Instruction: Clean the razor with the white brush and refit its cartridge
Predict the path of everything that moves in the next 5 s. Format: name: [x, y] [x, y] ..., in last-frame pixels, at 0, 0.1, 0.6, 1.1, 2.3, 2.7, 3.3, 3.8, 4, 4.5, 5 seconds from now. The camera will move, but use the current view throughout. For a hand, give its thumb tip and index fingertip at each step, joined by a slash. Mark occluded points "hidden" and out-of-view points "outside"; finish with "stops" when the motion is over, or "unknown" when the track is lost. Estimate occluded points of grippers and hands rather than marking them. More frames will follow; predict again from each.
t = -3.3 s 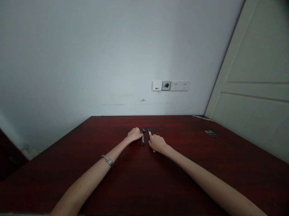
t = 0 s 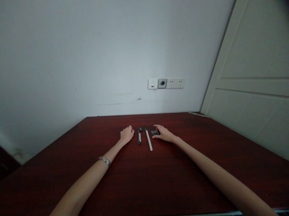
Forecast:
silver and black razor handle: [140, 137] [140, 137] [140, 137] [140, 137] [140, 137] [140, 137] [140, 137] [140, 138] [139, 137] [142, 128] [150, 128]
black and teal razor cartridge: [140, 129] [140, 129] [140, 129] [140, 129] [140, 129] [140, 129] [141, 130] [141, 129] [140, 129] [143, 120] [152, 118]
left hand: [133, 130]/[132, 130] [133, 130]/[132, 130] [133, 130]/[132, 130] [132, 130]/[131, 131] [132, 130]/[132, 131] [132, 129]/[132, 130] [142, 137]/[138, 138] [140, 137]/[138, 137] [140, 137]/[138, 137] [143, 130]/[141, 133] [150, 130]/[148, 133]
right hand: [153, 137]/[153, 126] [152, 137]/[153, 126] [151, 137]/[152, 126] [158, 129]/[158, 124] [164, 130]/[162, 127] [164, 130]/[162, 127] [164, 130]/[162, 127] [164, 130]/[162, 128] [164, 130]/[162, 127] [163, 125]/[160, 123] [155, 125]/[150, 123]

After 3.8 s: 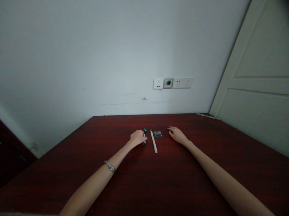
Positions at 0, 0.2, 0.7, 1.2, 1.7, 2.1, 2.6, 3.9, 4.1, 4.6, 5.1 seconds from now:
silver and black razor handle: [144, 139] [144, 138] [147, 129] [155, 130] [156, 130] [158, 128] [160, 132] [156, 137] stops
black and teal razor cartridge: [145, 130] [145, 129] [148, 121] [157, 119] [158, 119] [161, 116] [155, 120] [151, 125] stops
left hand: [145, 138]/[143, 138] [145, 138]/[143, 138] [148, 131]/[146, 134] [156, 132]/[154, 135] [156, 133]/[155, 136] [147, 123]/[150, 127] [149, 115]/[157, 117] [149, 118]/[158, 120] [149, 118]/[158, 120] [149, 119]/[158, 121] [152, 122]/[158, 120]
right hand: [169, 131]/[167, 129] [169, 131]/[167, 129] [169, 126]/[165, 124] [160, 127]/[155, 125] [158, 128]/[155, 126] [159, 124]/[159, 124] [158, 123]/[157, 128] [152, 128]/[153, 135] stops

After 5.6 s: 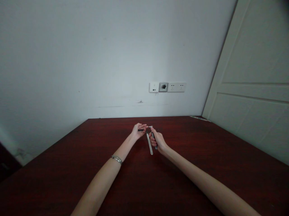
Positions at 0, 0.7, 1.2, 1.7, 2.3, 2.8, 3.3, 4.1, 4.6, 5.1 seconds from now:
silver and black razor handle: [153, 137] [156, 131] [157, 131] [159, 131] [158, 131] [160, 132] [160, 132] [156, 133] [153, 133] [150, 132]
black and teal razor cartridge: [141, 130] hidden hidden hidden [147, 130] [137, 136] stops
left hand: [142, 125]/[146, 124] [147, 119]/[151, 127] [148, 119]/[154, 126] [151, 131]/[151, 129] [149, 132]/[149, 131] [137, 134]/[135, 135] [135, 136]/[136, 138] [139, 133]/[140, 133] [150, 141]/[152, 139] [151, 136]/[152, 135]
right hand: [151, 128]/[150, 136] [148, 132]/[150, 132] [150, 131]/[150, 132] [152, 130]/[152, 131] [152, 130]/[152, 131] [155, 129]/[155, 129] [154, 129]/[155, 129] [155, 128]/[154, 127] [152, 129]/[154, 129] [152, 130]/[154, 126]

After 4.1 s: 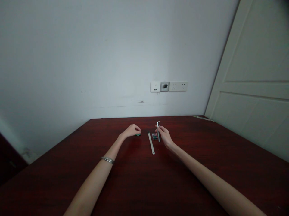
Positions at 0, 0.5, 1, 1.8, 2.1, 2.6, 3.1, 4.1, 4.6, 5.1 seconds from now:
silver and black razor handle: [158, 132] [154, 133] [152, 131] [146, 125] [143, 123] [143, 127] [146, 127] stops
white brush: [151, 143] [151, 143] [151, 143] [148, 139] [149, 133] [160, 120] [159, 121] [160, 121] [158, 122] [157, 122]
left hand: [140, 133]/[141, 132] [152, 140]/[154, 138] [153, 135]/[154, 134] [147, 129]/[148, 128] [146, 126]/[146, 125] [144, 130]/[144, 129] [145, 130]/[147, 129] stops
right hand: [157, 127]/[156, 127] [154, 128]/[156, 129] [154, 129]/[156, 126] [151, 143]/[150, 141] [151, 138]/[147, 134] [167, 127]/[161, 119] [170, 125]/[160, 120] [170, 124]/[161, 119] [170, 125]/[161, 120] [168, 125]/[159, 120]

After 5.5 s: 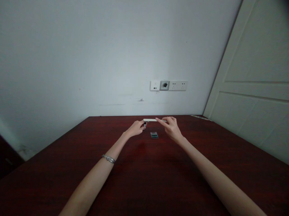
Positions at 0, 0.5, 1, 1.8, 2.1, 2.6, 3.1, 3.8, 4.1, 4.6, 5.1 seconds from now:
silver and black razor handle: [145, 125] [145, 126] [145, 126] [144, 125] [142, 124] stops
white brush: [154, 120] [155, 121] [154, 121] [154, 121] [158, 120] [158, 122] [157, 122] [155, 123] [159, 123] [158, 121] [157, 122]
left hand: [145, 128]/[146, 127] [146, 128]/[147, 128] [145, 128]/[146, 128] [144, 128]/[146, 128] [143, 127]/[145, 126] [142, 126]/[145, 126] [142, 125]/[145, 124] [142, 125]/[147, 124] [142, 122]/[145, 120] [143, 123]/[146, 123] [141, 124]/[145, 124]

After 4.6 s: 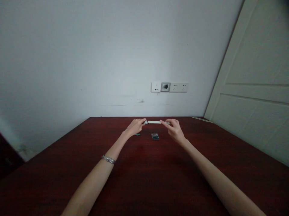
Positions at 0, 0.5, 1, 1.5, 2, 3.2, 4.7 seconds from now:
silver and black razor handle: [144, 123] [144, 124] [145, 130] [147, 132] [147, 133] [148, 134] [145, 128]
white brush: [159, 122] [158, 123] [161, 119] [161, 122] [160, 122] [159, 123] [151, 131]
left hand: [144, 124]/[147, 124] [142, 125]/[146, 125] [148, 134]/[145, 131] [149, 135]/[147, 132] [150, 137]/[147, 134] [150, 139]/[148, 136] [147, 132]/[147, 129]
right hand: [169, 125]/[161, 121] [169, 127]/[160, 122] [167, 124]/[162, 118] [169, 126]/[162, 120] [169, 126]/[161, 121] [166, 127]/[159, 122] [152, 132]/[150, 133]

